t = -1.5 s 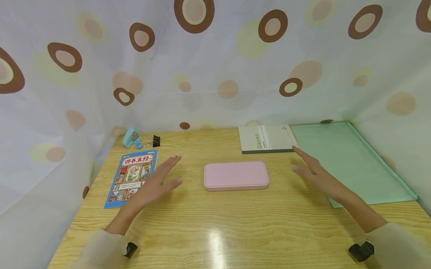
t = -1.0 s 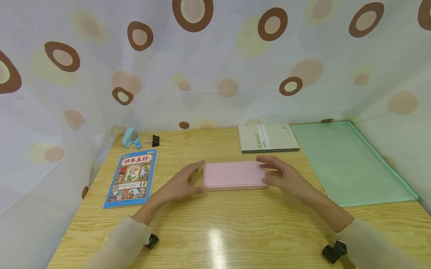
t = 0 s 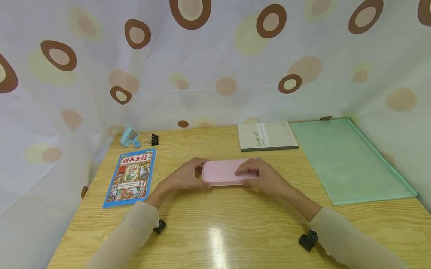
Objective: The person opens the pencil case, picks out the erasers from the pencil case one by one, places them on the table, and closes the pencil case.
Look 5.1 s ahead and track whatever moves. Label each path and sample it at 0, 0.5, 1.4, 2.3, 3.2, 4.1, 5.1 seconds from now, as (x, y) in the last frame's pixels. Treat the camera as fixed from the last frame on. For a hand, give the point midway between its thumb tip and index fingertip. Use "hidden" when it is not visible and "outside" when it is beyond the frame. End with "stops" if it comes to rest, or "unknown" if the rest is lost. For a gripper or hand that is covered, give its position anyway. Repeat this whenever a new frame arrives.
right hand: (243, 177) (241, 176) (240, 173) (240, 172) (240, 170) (247, 175) (254, 152)

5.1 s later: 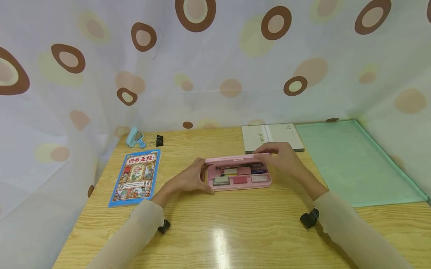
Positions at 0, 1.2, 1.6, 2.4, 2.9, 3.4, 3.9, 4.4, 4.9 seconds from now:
light pink eraser: (244, 171) (244, 171) (244, 171) (244, 171) (244, 171) (244, 171) (244, 171) (254, 164) (279, 157)
right hand: (258, 154) (270, 153) (264, 159) (253, 168) (250, 170) (250, 170) (249, 168) (259, 160) (284, 152)

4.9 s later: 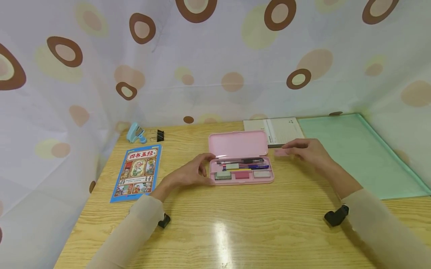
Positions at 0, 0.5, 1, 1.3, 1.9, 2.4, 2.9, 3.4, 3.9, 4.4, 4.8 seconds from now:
pale green eraser: (232, 166) (232, 166) (232, 166) (232, 166) (232, 166) (232, 166) (232, 167) (232, 167) (241, 165) (272, 152) (297, 150)
right hand: (286, 148) (288, 150) (289, 149) (290, 146) (259, 155) (241, 162) (239, 164) (239, 165) (248, 163) (278, 151) (302, 149)

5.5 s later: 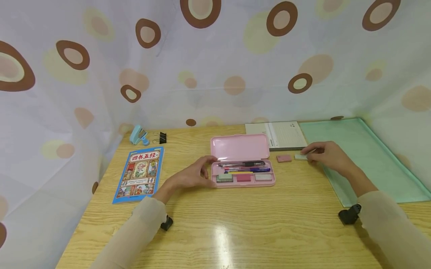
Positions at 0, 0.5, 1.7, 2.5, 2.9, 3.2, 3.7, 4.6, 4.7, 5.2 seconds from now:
pale green eraser: (225, 176) (225, 176) (225, 176) (235, 172) (258, 164) (276, 158) (286, 164) (286, 165) (285, 165) hidden
right hand: (305, 153) (291, 153) (232, 174) (244, 170) (265, 162) (281, 158) (292, 162) (289, 161) (286, 161) (274, 170)

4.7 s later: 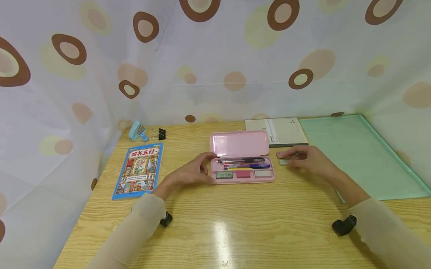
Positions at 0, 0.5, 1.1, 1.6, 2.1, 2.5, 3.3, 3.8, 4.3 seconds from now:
white eraser: (263, 173) (263, 173) (263, 173) (262, 174) (262, 174) (262, 174) (261, 175) (264, 172) (286, 161)
right hand: (286, 158) (274, 167) (272, 172) (271, 172) (270, 173) (270, 173) (265, 173) (270, 169) (291, 157)

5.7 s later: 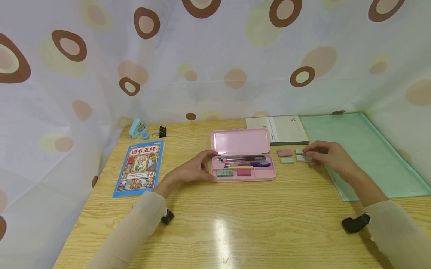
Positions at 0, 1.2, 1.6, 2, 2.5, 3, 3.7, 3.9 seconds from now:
dark pink eraser: (244, 172) (243, 172) (242, 173) (242, 174) (243, 174) (248, 172) (283, 162) (289, 166)
right hand: (306, 152) (252, 172) (249, 171) (247, 171) (247, 172) (253, 166) (287, 157) (294, 161)

